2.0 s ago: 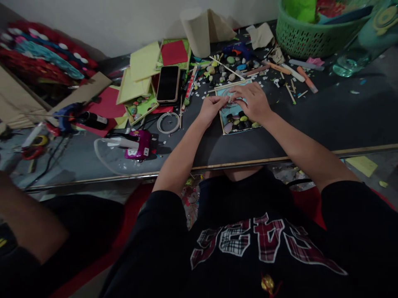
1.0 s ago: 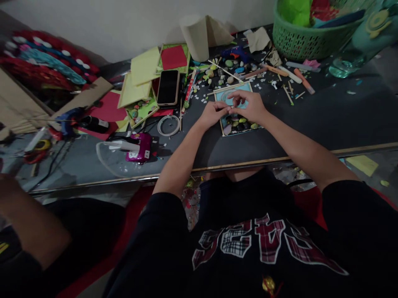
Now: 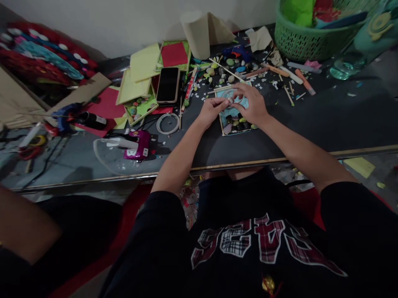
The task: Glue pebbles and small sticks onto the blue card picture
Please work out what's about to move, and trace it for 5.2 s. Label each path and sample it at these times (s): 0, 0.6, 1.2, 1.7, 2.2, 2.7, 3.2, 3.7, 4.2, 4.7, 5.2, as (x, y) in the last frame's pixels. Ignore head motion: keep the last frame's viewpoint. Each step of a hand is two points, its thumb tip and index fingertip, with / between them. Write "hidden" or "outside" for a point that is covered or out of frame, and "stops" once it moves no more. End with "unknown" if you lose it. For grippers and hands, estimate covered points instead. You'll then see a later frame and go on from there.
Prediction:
left hand: (232, 99)/(230, 106) (230, 102)/(229, 109) (232, 100)/(230, 108) (232, 101)/(229, 109) (233, 100)/(230, 108) (231, 101)/(231, 108) (232, 98)/(229, 106) (232, 112)/(232, 112) (234, 113)/(233, 118) (235, 114)/(233, 117) (236, 115)/(234, 117)
right hand: (229, 105)/(228, 88) (228, 106)/(227, 89) (227, 106)/(227, 88) (228, 106)/(228, 89) (228, 105)/(229, 88) (229, 105)/(231, 82) (231, 101)/(230, 100) (248, 82)/(243, 84) (240, 88)/(236, 89) (239, 89)/(236, 90) (252, 78)/(251, 81)

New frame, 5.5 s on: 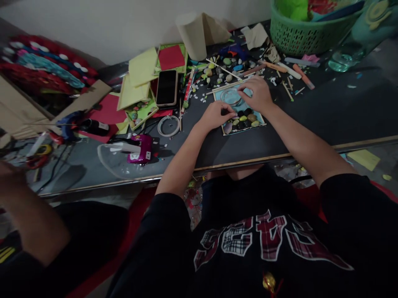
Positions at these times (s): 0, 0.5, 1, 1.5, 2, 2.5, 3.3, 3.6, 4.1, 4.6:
thin white tape roll: (231, 97) (231, 97) (231, 97) (231, 97) (231, 97) (253, 78) hidden hidden hidden hidden
left hand: (235, 114)/(233, 116) (226, 99)/(225, 95) (226, 99)/(227, 93) (228, 99)/(226, 97) (235, 104)/(230, 104) (228, 98)/(228, 99) (223, 100)/(228, 99) (224, 95)/(224, 90) (213, 94)/(217, 94) (206, 93)/(208, 92)
right hand: (235, 91)/(237, 92) (230, 106)/(234, 104) (228, 103)/(228, 101) (228, 99)/(227, 103) (233, 104)/(236, 104) (248, 79)/(249, 86) (228, 97)/(231, 99) (231, 94)/(232, 95) (232, 94)/(234, 95) (236, 96)/(235, 97)

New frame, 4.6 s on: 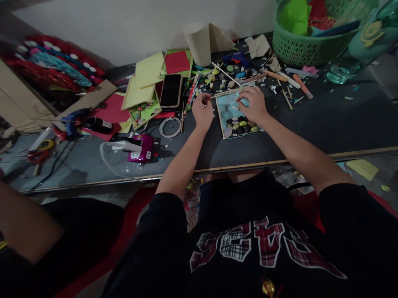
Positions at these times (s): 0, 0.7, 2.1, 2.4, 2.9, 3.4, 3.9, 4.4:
small pale yellow pebble: hidden (210, 78) (227, 101) (230, 104) stops
left hand: (208, 98)/(210, 97) (213, 83)/(214, 85) (227, 103)/(229, 97) (229, 108)/(230, 102) (229, 104)/(229, 105) (230, 105)/(232, 101) (230, 104)/(232, 103) (228, 106)/(228, 107)
right hand: (236, 102)/(236, 103) (239, 105)/(235, 105) (230, 104)/(229, 96) (231, 105)/(228, 91) (230, 105)/(226, 94) (229, 104)/(231, 84) (228, 106)/(231, 85) (229, 108)/(228, 88)

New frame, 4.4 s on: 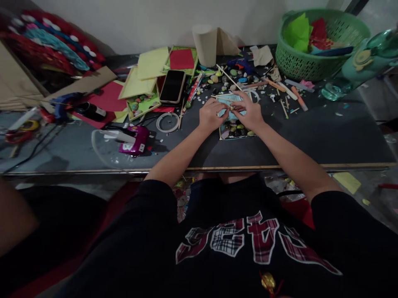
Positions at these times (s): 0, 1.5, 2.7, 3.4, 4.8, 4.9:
left hand: (229, 108)/(228, 110) (230, 108)/(229, 110) (232, 111)/(234, 103) (235, 101)/(237, 102) (235, 110)/(231, 104) (236, 110)/(230, 105)
right hand: (229, 111)/(230, 92) (230, 110)/(235, 88) (230, 108)/(237, 85) (241, 100)/(239, 100) (236, 104)/(234, 95) (236, 106)/(233, 94)

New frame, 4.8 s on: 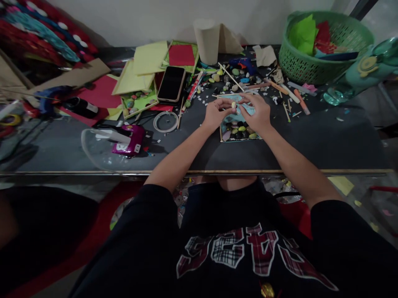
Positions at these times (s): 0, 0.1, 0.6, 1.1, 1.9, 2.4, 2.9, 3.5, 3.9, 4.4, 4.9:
small pale yellow pebble: (234, 105) (232, 105) (234, 106) (235, 107) (234, 107) (234, 109) (234, 107) (237, 110) (236, 110) (236, 111) (237, 113)
left hand: (237, 111)/(233, 105) (237, 111)/(231, 105) (239, 110)/(234, 108) (240, 112)/(234, 109) (240, 113)/(232, 108) (239, 114)/(232, 109) (239, 113)/(236, 106) (234, 115)/(239, 111) (235, 113)/(239, 108) (237, 112)/(237, 115) (237, 114)/(236, 116)
right hand: (239, 105)/(236, 96) (238, 107)/(236, 95) (237, 108)/(238, 89) (235, 109)/(236, 93) (237, 109)/(235, 104) (237, 110)/(234, 95) (235, 111)/(236, 95) (238, 114)/(235, 108) (235, 109)/(235, 103) (235, 112)/(235, 103) (234, 114)/(236, 107)

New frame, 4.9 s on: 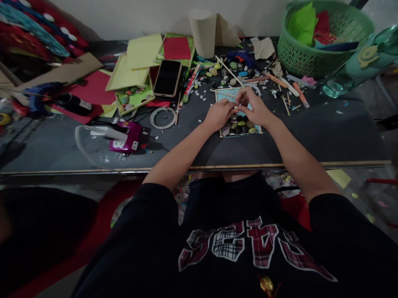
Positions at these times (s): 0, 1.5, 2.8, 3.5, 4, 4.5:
left hand: (236, 109)/(235, 111) (232, 103)/(229, 105) (233, 105)/(229, 106) (236, 109)/(234, 106) (235, 106)/(229, 102) (230, 107)/(227, 107)
right hand: (233, 108)/(235, 102) (233, 105)/(233, 104) (235, 107)/(233, 106) (238, 107)/(235, 107) (235, 107)/(232, 107) (232, 110)/(230, 108)

